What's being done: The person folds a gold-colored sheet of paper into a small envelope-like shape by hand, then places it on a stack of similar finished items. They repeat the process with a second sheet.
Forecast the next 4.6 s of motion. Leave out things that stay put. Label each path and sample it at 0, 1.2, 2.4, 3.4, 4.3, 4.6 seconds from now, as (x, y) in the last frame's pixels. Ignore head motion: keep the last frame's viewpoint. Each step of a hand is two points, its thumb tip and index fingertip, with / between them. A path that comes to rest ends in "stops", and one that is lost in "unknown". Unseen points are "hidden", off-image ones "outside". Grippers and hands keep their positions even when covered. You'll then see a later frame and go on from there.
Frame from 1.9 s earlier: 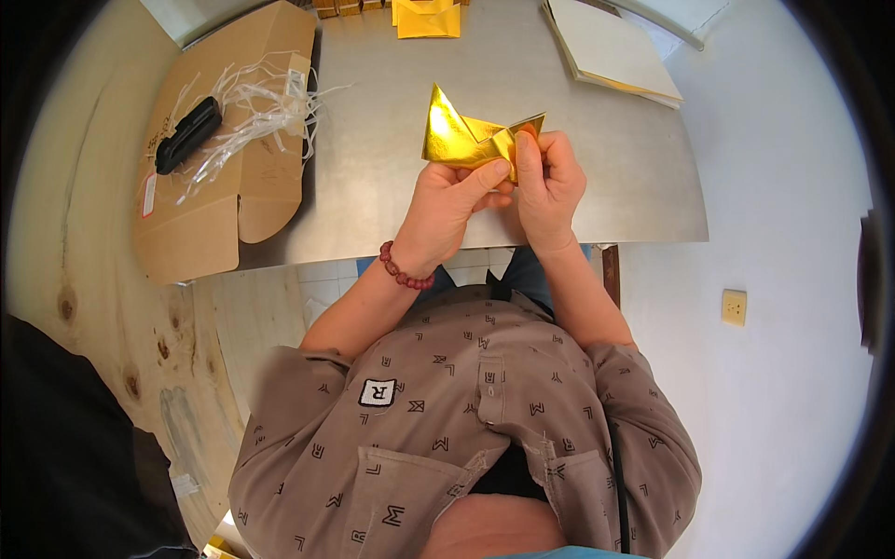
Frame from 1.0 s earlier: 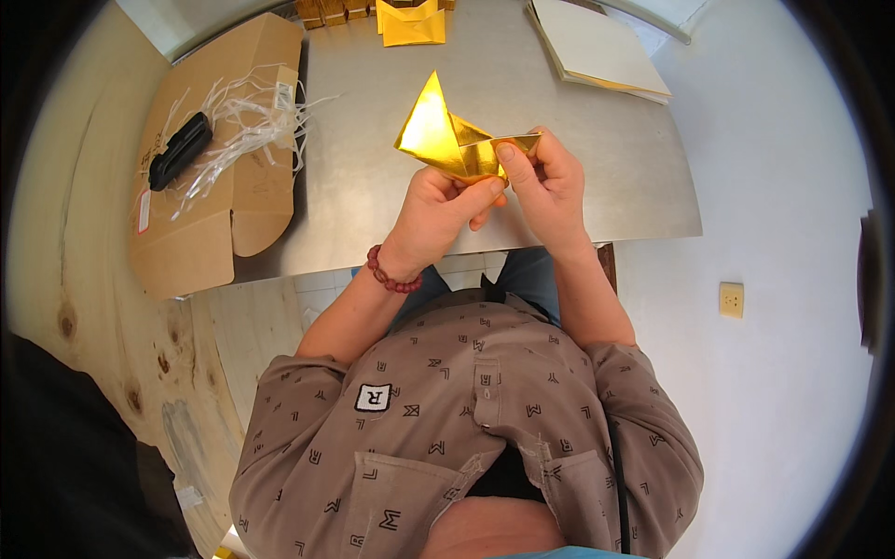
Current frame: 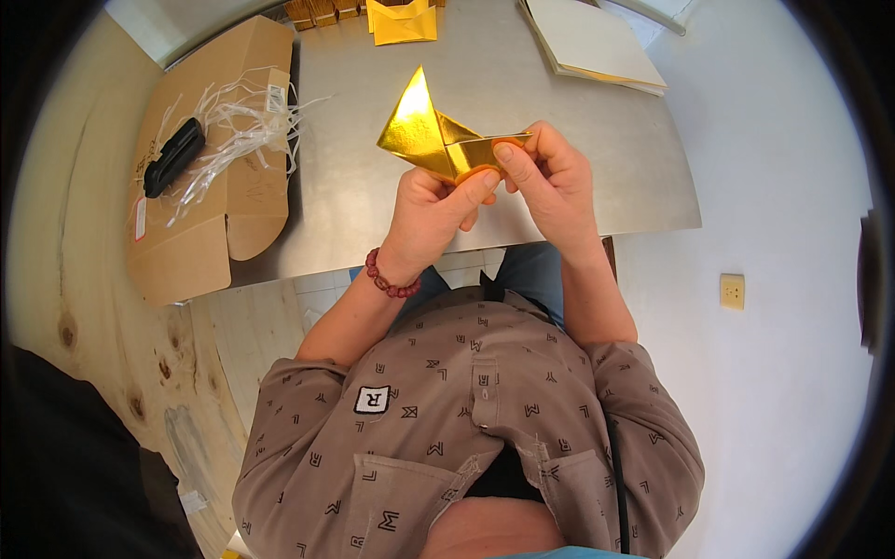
folded gold paper ingot: (450, 145) (444, 150) (455, 156) (419, 61) (408, 27) (403, 28)
left hand: (486, 179)/(492, 169) (482, 177)/(488, 174) (392, 134)/(417, 121) (389, 57)/(394, 54) (382, 30)/(370, 26) (377, 30)/(358, 19)
right hand: (497, 150)/(512, 166) (500, 133)/(511, 161) (495, 145)/(493, 156) (447, 51)/(446, 60) (431, 29)/(439, 16) (425, 29)/(434, 10)

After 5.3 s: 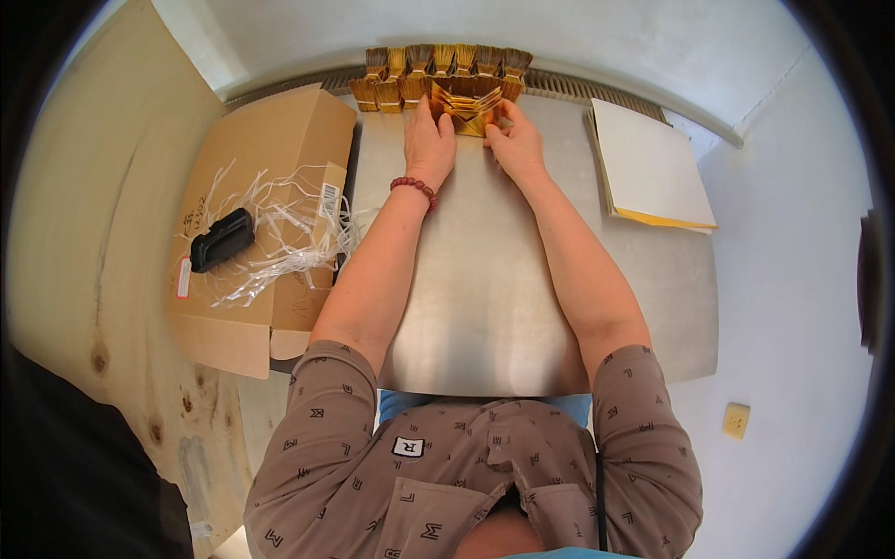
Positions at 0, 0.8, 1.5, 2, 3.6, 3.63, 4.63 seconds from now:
gold foil sheet with white back: (650, 165) (650, 165) (650, 165) (650, 164) (628, 228) (622, 241) (528, 295)
left hand: (445, 115)/(425, 97) (452, 132)/(428, 112) (493, 134)/(469, 94) (494, 139)/(477, 94) (498, 339)/(505, 307) (499, 334)/(504, 299) (469, 295)/(457, 272)
right hand: (488, 126)/(497, 102) (549, 205)/(548, 179) (594, 220)/(596, 200) (647, 216)/(645, 192) (634, 259)/(637, 258) (622, 273)/(626, 272) (576, 301)/(582, 266)

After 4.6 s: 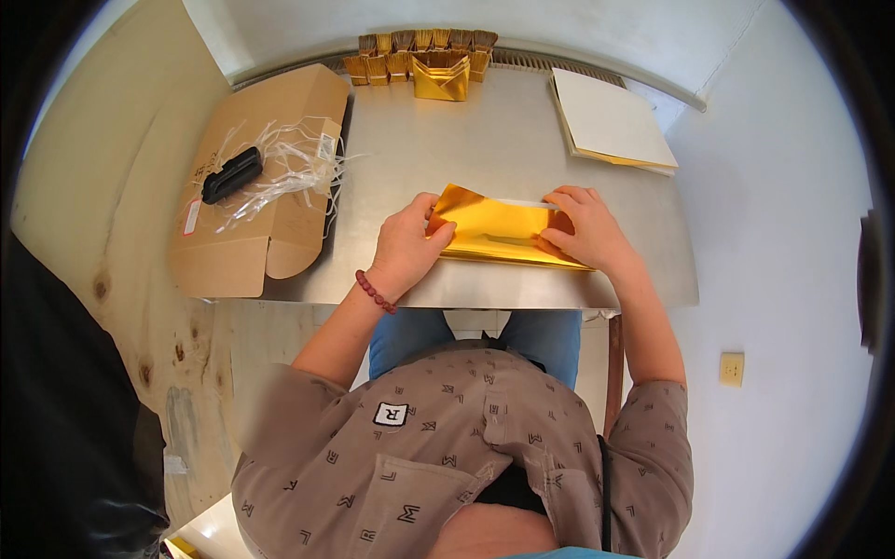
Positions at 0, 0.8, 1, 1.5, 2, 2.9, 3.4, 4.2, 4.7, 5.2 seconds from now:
gold foil sheet with white back: (503, 229) (495, 251) (508, 243) (498, 262) (500, 271) (510, 270) (508, 271) (509, 269) (517, 243) (524, 246)
left hand: (448, 225)/(437, 206) (496, 235)/(496, 202) (491, 233)/(490, 214) (497, 230)/(493, 209) (515, 211)/(510, 205) (531, 198)/(532, 195) (531, 199)/(531, 193) (533, 195)/(533, 191) (500, 146)/(500, 148) (490, 147)/(486, 153)
right hand: (549, 231)/(551, 201) (545, 235)/(548, 215) (572, 201)/(584, 158) (561, 208)/(559, 202) (557, 206)/(556, 201) (554, 206)/(554, 205) (554, 207)/(556, 208) (556, 203)/(558, 202) (565, 184)/(572, 174) (576, 169)/(575, 170)

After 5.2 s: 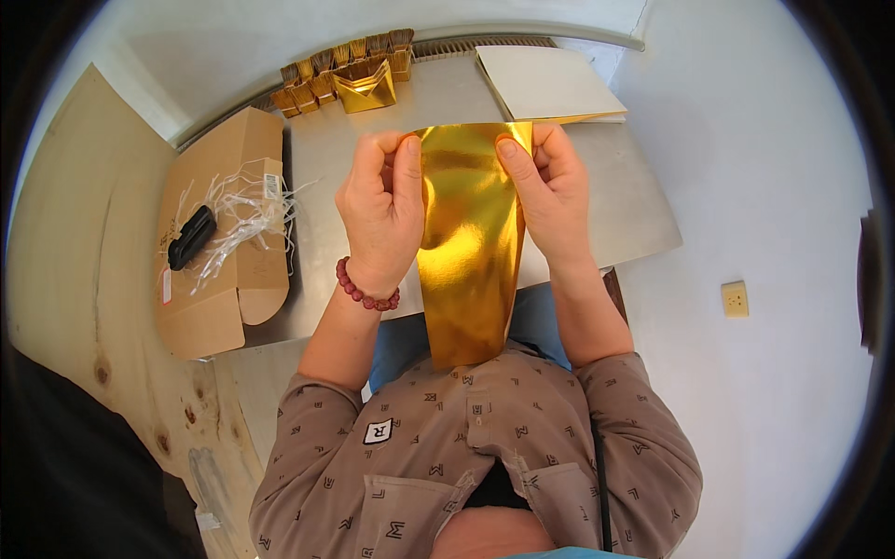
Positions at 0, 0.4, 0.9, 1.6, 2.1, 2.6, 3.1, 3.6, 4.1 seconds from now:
gold foil sheet with white back: (471, 235) (471, 234) (474, 235) (472, 238) (476, 248) (486, 260) (481, 260) (480, 203) (465, 179)
left hand: (412, 146)/(411, 153) (411, 150)/(410, 158) (411, 160)/(408, 164) (433, 157)/(429, 156) (473, 165)/(467, 163) (490, 164)/(478, 166) (488, 163)/(479, 164) (435, 197)/(432, 191) (350, 184)/(348, 175)
right hand: (505, 143)/(506, 144) (526, 138)/(522, 155) (542, 141)/(533, 147) (557, 123)/(556, 107) (506, 148)/(507, 143) (528, 142)/(521, 136) (521, 146)/(515, 141) (550, 104)/(546, 103) (621, 96)/(614, 98)

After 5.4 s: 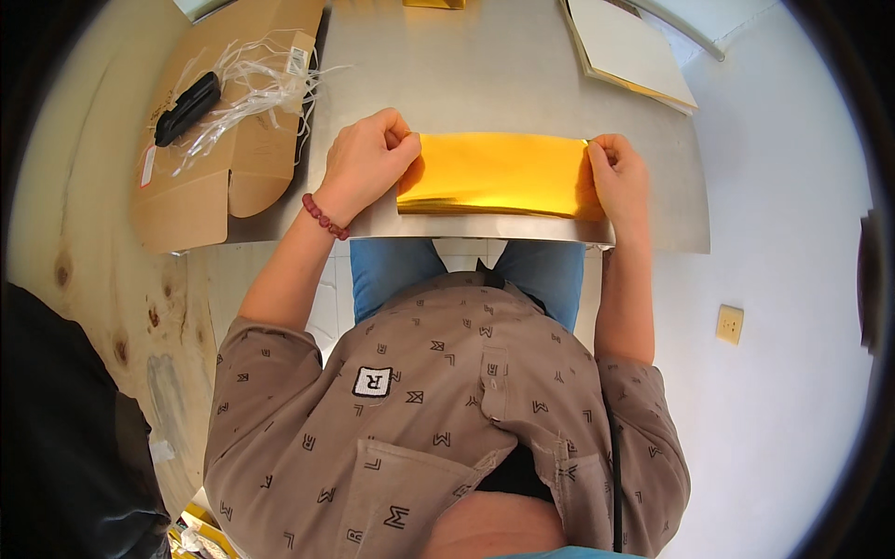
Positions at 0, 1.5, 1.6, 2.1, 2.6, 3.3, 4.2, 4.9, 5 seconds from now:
gold foil sheet with white back: (498, 173) (503, 152) (505, 152) (502, 151) (505, 150) (500, 149) (493, 149) (505, 156) (505, 156)
left hand: (412, 138)/(400, 148) (495, 136)/(474, 128) (509, 146)/(478, 132) (511, 174)/(486, 123) (497, 181)/(483, 117) (504, 187)/(483, 117) (454, 206)/(445, 156) (447, 244)/(453, 182) (447, 245)/(453, 182)
right hand: (596, 144)/(592, 144) (532, 166)/(578, 132) (526, 171)/(578, 131) (518, 185)/(579, 130) (551, 187)/(589, 129) (519, 160)/(522, 125) (519, 161)/(521, 125) (482, 237)/(495, 191) (518, 232)/(530, 192)

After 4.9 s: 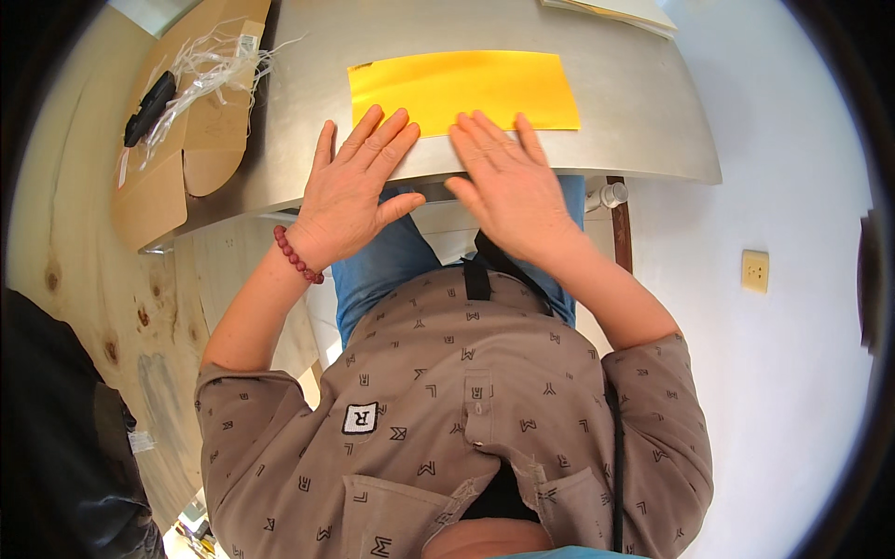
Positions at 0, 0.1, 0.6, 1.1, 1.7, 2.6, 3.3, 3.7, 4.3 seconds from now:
gold foil sheet with white back: (464, 91) (464, 91) (466, 94) (491, 112) (487, 112) (486, 109) (486, 111) (487, 112) (496, 109)
left hand: (417, 197)/(412, 128) (417, 198)/(412, 128) (452, 204)/(441, 133) (428, 182)/(415, 125) (400, 184)/(400, 132) (422, 214)/(431, 150) (426, 223)/(434, 145) stops
right hand: (453, 183)/(460, 131) (495, 173)/(501, 127) (531, 154)/(540, 104) (478, 178)/(478, 137) (503, 160)/(488, 132) (514, 143)/(486, 128) stops

